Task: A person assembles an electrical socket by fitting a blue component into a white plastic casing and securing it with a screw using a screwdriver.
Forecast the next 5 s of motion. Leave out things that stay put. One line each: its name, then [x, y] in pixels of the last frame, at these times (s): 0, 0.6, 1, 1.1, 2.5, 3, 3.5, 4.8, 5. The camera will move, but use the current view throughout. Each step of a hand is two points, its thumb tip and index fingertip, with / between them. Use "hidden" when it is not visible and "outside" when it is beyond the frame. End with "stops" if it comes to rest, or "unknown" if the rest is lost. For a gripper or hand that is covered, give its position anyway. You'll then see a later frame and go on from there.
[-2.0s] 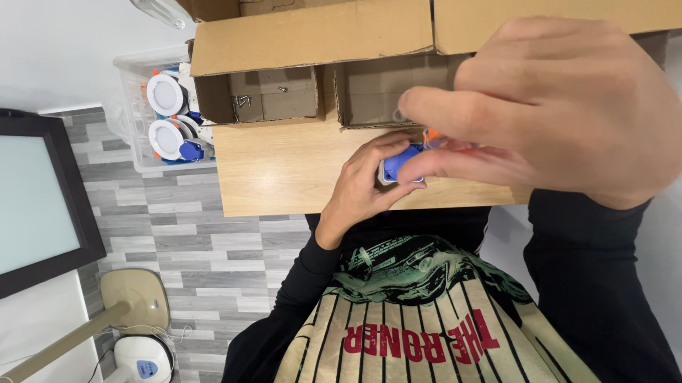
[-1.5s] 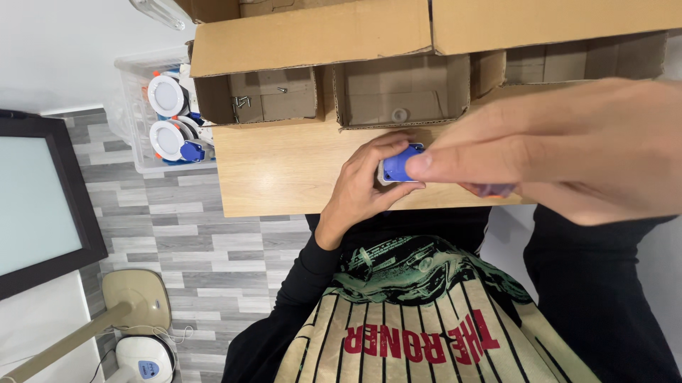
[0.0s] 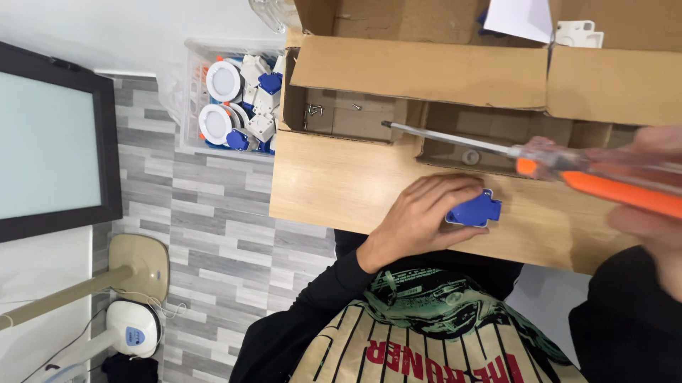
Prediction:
blue and white electrical socket: [473, 210] [477, 214] [475, 218] [475, 218] [475, 218] [475, 218] [475, 218] [475, 225] [480, 228]
orange-handled screwdriver: [549, 163] [403, 128] [418, 132] [456, 124] hidden hidden hidden [625, 247] [632, 250]
small metal screw: [357, 106] [357, 106] [361, 108] [359, 100] [431, 68] [446, 113] hidden [493, 217] [498, 217]
left hand: [486, 234]/[479, 190] [491, 238]/[481, 199] [471, 269]/[454, 240] [417, 247]/[397, 224] [527, 152]/[507, 171] [546, 179]/[527, 191] [447, 247]/[487, 217] [473, 253]/[491, 203] [482, 254]/[508, 212]
right hand: [658, 180]/[639, 134] [418, 146]/[426, 129] [426, 156]/[436, 131] [476, 153]/[495, 138] unknown

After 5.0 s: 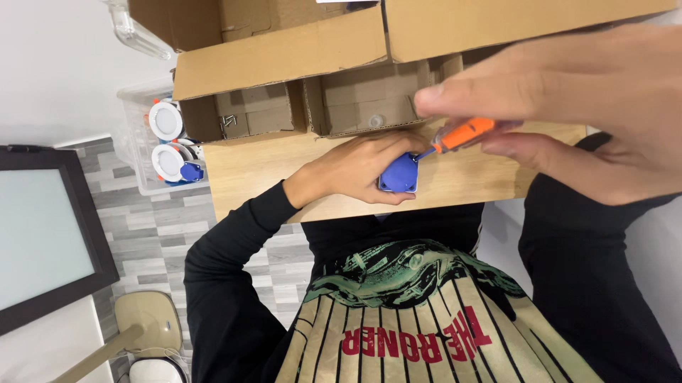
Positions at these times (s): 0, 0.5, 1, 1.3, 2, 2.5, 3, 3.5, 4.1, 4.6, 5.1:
orange-handled screwdriver: [455, 136] [454, 116] [460, 145] [438, 131] [464, 141] [435, 134] [466, 168] [441, 168] [458, 156] [459, 144] [455, 154]
left hand: [412, 200]/[423, 152] [411, 204]/[419, 154] [400, 202]/[419, 157] [403, 202]/[417, 161] [398, 204]/[420, 153] [397, 201]/[417, 157] [398, 201]/[405, 166] [396, 200]/[405, 171] [397, 202]/[418, 157] stops
right hand: [490, 130]/[434, 104] [508, 129]/[429, 110] [520, 130]/[420, 120] [433, 152]/[412, 123] [492, 149]/[438, 124] [399, 162]/[416, 107] [494, 166]/[409, 139] [414, 190]/[394, 133] [441, 188]/[392, 138] [472, 181]/[399, 123] [436, 182]/[406, 124]

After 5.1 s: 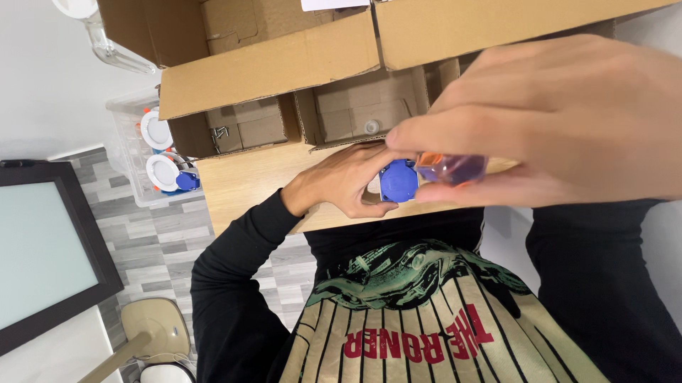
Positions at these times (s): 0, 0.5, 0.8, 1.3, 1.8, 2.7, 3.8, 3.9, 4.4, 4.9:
blue and white electrical socket: [397, 182] [399, 185] [398, 183] [398, 182] [399, 185] [405, 181] [424, 196] [425, 199] [429, 201] [430, 207]
orange-handled screwdriver: [448, 168] [451, 179] [456, 187] [438, 170] [463, 186] [462, 164] [363, 125] [354, 121] [307, 120] [270, 114]
left hand: [395, 207]/[415, 160] [398, 208]/[402, 170] [396, 208]/[414, 161] [400, 208]/[417, 157] [397, 207]/[399, 173] [399, 216]/[412, 162] [412, 227]/[420, 171] [415, 228]/[422, 172] [416, 220]/[427, 159] [414, 223]/[427, 167]
right hand: [430, 197]/[397, 140] [475, 179]/[377, 162] [485, 197]/[403, 170] [404, 216]/[402, 143] [506, 162]/[393, 169] [505, 187]/[443, 152] unknown

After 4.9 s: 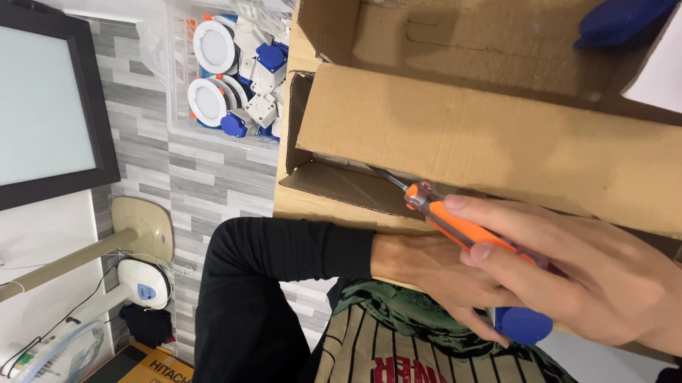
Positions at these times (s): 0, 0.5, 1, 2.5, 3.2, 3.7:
orange-handled screwdriver: [435, 206] [450, 217] [625, 326] [586, 374] [591, 358] outside
small metal screw: hidden hidden [378, 230] [429, 310] [433, 310] [466, 338]
left hand: [504, 341]/[552, 294] [511, 338]/[550, 305] outside [417, 314]/[428, 312] [431, 326]/[437, 329] outside
right hand: [496, 259]/[457, 201] [529, 273]/[479, 214] outside outside outside outside

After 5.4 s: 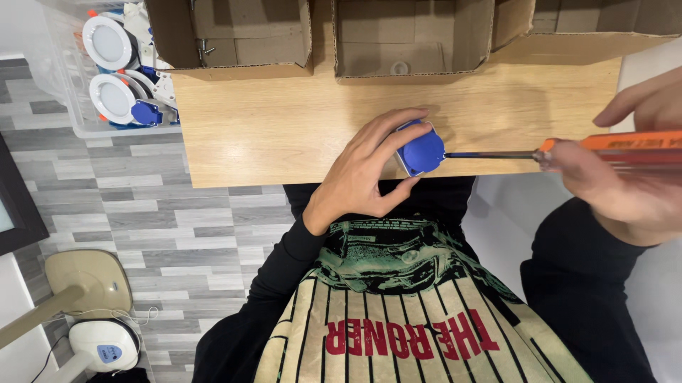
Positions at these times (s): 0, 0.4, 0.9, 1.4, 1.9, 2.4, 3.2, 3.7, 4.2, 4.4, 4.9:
orange-handled screwdriver: [565, 155] [563, 176] [556, 167] [554, 197] [549, 170] [546, 175] [546, 175] [542, 170] [539, 182] [530, 177] [539, 181]
small metal screw: [443, 155] [444, 157] [442, 158] [441, 159] [440, 158] [438, 159] [443, 159] [443, 159] [445, 160] [443, 159] [457, 159]
right hand: [566, 156]/[568, 159] [604, 163]/[542, 159] [531, 171]/[619, 177] [591, 204]/[538, 193] [523, 163]/[548, 177] [546, 199]/[559, 182] [599, 186]/[550, 161] [522, 197]/[535, 130] [556, 216]/[528, 172] [585, 180]/[550, 165] [530, 235]/[536, 183]

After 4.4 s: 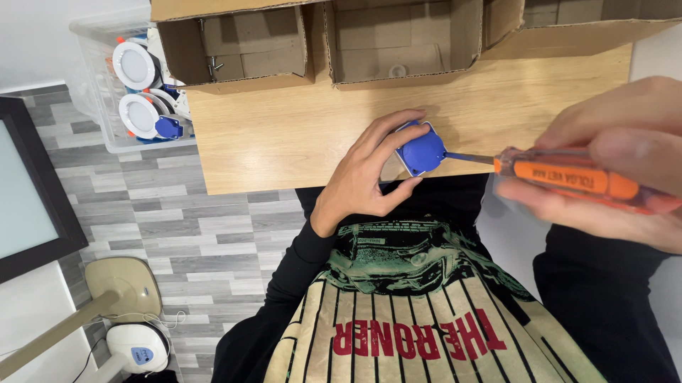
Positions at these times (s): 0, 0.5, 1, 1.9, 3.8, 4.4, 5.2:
blue and white electrical socket: [419, 151] [423, 151] [426, 150] [428, 150] [408, 143] [400, 155] [412, 161]
orange-handled screwdriver: [531, 168] [532, 171] [525, 172] [521, 178] [268, 50] [253, 46] [475, 173]
small metal screw: [442, 154] [450, 153] [474, 151] [475, 146] hidden hidden hidden
small metal screw: hidden hidden hidden hidden hidden [147, 34] [300, 157]
left hand: [423, 175]/[426, 129] [426, 175]/[430, 128] [428, 174]/[432, 127] [432, 176]/[430, 129] [417, 171]/[397, 125] [416, 186]/[389, 126] [306, 169]/[299, 137]
right hand: [587, 169]/[552, 156] [526, 226]/[529, 173] [517, 187]/[543, 163] [515, 167]/[505, 135] [306, 88]/[289, 54] [287, 72]/[283, 59] [524, 198]/[568, 177]

